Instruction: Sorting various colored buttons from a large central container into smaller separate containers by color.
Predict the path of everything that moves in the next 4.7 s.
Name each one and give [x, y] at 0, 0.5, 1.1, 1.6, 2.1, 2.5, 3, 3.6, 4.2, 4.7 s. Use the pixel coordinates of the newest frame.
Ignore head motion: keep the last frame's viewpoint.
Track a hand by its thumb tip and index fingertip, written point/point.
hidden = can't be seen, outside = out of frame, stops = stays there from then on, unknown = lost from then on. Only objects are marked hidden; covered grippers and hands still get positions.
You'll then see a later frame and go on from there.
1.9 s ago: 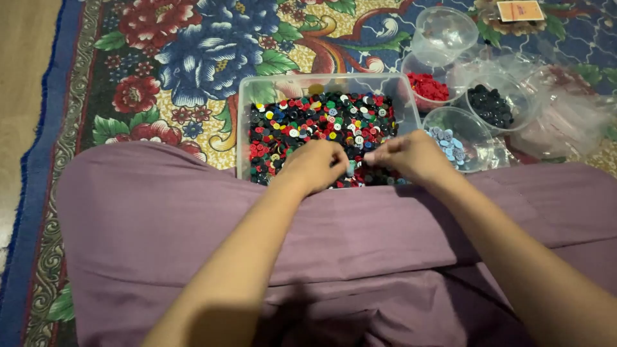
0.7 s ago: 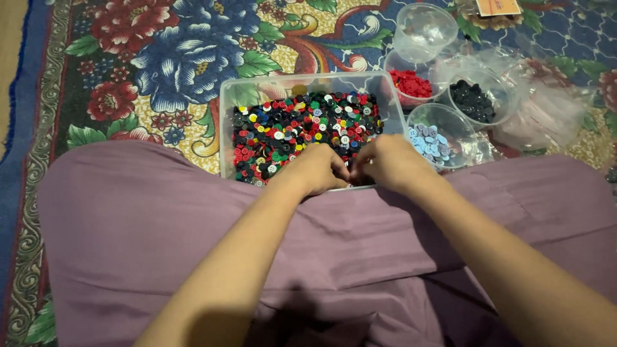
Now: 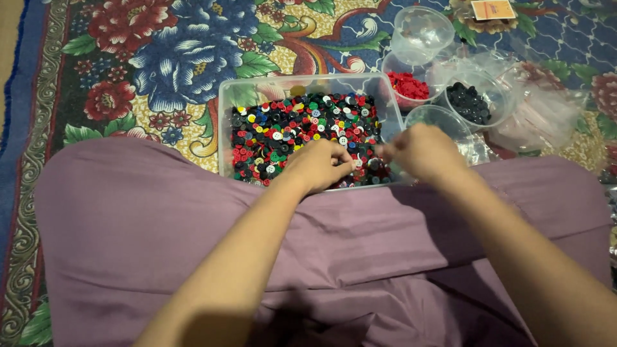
small bunch of light blue buttons: hidden hidden [325, 143] [323, 149] hidden hidden hidden hidden [312, 136] [353, 131]
left hand: [352, 169]/[350, 169] [350, 151]/[344, 157] [329, 126]/[338, 129] [332, 119]/[334, 136] [351, 171]/[352, 162] [339, 151]/[343, 139] [342, 150]/[338, 147] [321, 122]/[321, 140] [310, 123]/[327, 119] [355, 133]/[350, 130]
right hand: [388, 152]/[390, 161] [388, 155]/[390, 163] [380, 136]/[382, 138] [410, 96]/[420, 122] [386, 155]/[379, 157] [386, 149]/[381, 151] [425, 121]/[429, 137] [365, 162]/[354, 157] [360, 175]/[345, 166] [359, 127]/[359, 122]

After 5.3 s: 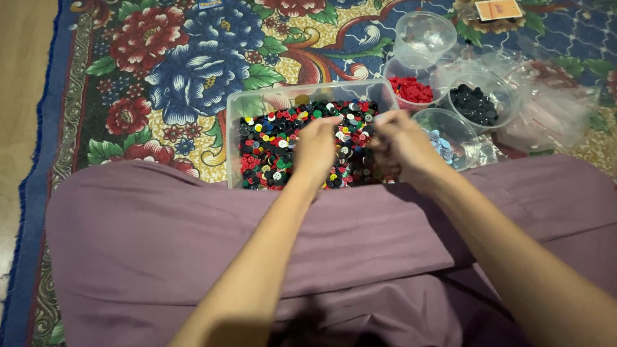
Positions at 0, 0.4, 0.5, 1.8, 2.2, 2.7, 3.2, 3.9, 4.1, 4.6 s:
left hand: [329, 126]/[342, 122] [451, 84]/[450, 103] [459, 77]/[415, 103] [288, 120]/[301, 115] [308, 128]/[321, 117] [313, 135]/[313, 132] [277, 188]/[265, 175] [272, 133]/[274, 143] [280, 168]/[277, 174] [312, 183]/[306, 179]
right hand: [379, 124]/[380, 122] [449, 113]/[435, 109] [455, 117]/[437, 112] [413, 107]/[404, 94] [397, 101]/[386, 90] [345, 148]/[346, 124] [323, 185]/[326, 176] [346, 154]/[337, 145] [334, 171]/[327, 164] [329, 179]/[329, 174]

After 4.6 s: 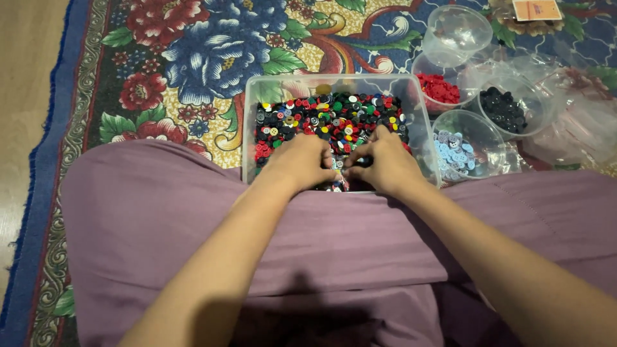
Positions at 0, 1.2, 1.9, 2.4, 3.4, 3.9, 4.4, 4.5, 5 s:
left hand: [334, 177]/[327, 172] [329, 163]/[324, 164] [326, 162]/[319, 164] [317, 158]/[323, 147] [326, 171]/[330, 172] [283, 157]/[292, 158] [308, 175]/[315, 172] [300, 157]/[310, 157] [291, 150]/[298, 140]
right hand: [351, 174]/[350, 168] [372, 144]/[369, 141] [350, 178]/[347, 172] [366, 140]/[365, 149] [354, 155]/[347, 149] [335, 188]/[328, 183] [389, 122]/[402, 139] [401, 112]/[409, 133] [408, 117]/[398, 112]

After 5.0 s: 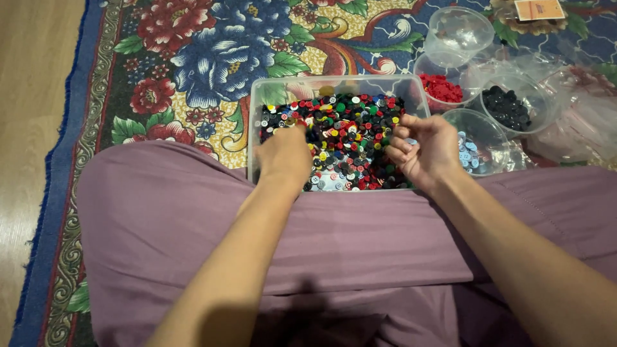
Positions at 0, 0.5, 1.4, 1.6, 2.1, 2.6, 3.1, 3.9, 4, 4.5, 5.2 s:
left hand: [296, 152]/[303, 142] [311, 154]/[317, 149] [326, 184]/[330, 182] [323, 175]/[323, 178] [284, 102]/[291, 113] [280, 127]/[287, 132] [332, 157]/[339, 149] [287, 153]/[297, 148] [298, 158]/[299, 148] [282, 140]/[286, 131] [280, 161]/[284, 154]
right hand: [413, 119]/[403, 114] [387, 137]/[376, 132] [350, 179]/[342, 176] [351, 176]/[348, 174] [403, 119]/[408, 134] [411, 117]/[415, 131] [399, 121]/[391, 120] [380, 126]/[376, 144] [375, 137]/[372, 150] [365, 149]/[360, 164] [378, 134]/[376, 150]

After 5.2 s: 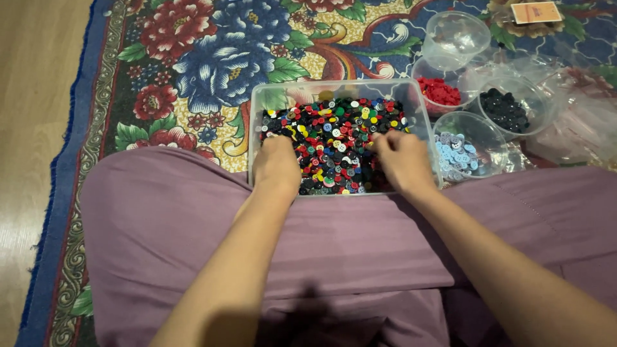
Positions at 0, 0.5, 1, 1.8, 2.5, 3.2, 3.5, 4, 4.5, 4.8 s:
left hand: [280, 165]/[285, 158] [301, 148]/[293, 154] [274, 114]/[280, 122] [293, 126]/[295, 130] [303, 131]/[320, 137] [343, 171]/[362, 165] [300, 132]/[291, 107] [325, 127]/[326, 127] [334, 112]/[332, 115] [291, 101]/[301, 118]
right hand: [376, 137]/[375, 153] [357, 170]/[351, 159] [362, 158]/[353, 140] [373, 147]/[360, 129] [399, 164]/[389, 169] [398, 139]/[393, 143] [403, 144]/[391, 143] [398, 136]/[389, 140] [393, 139]/[392, 133] [368, 133]/[365, 124]

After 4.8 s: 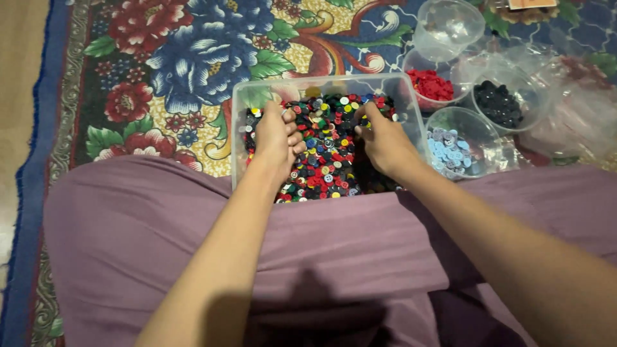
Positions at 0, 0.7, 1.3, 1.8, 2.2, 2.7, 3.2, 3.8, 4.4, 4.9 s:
left hand: [274, 99]/[285, 117] [322, 108]/[330, 98] [316, 158]/[309, 158] [282, 190]/[266, 172] [318, 182]/[325, 189] [299, 179]/[279, 165] [325, 180]/[325, 174] [298, 166]/[299, 167] [275, 174]/[266, 164] [314, 189]/[307, 190]
right hand: [357, 131]/[355, 121] [388, 112]/[393, 124] [406, 110]/[409, 123] [390, 147]/[384, 150] [369, 160]/[354, 176] [360, 156]/[368, 173] [337, 178]/[335, 172] [344, 155]/[339, 151] [360, 147]/[362, 151] [342, 177]/[351, 192]

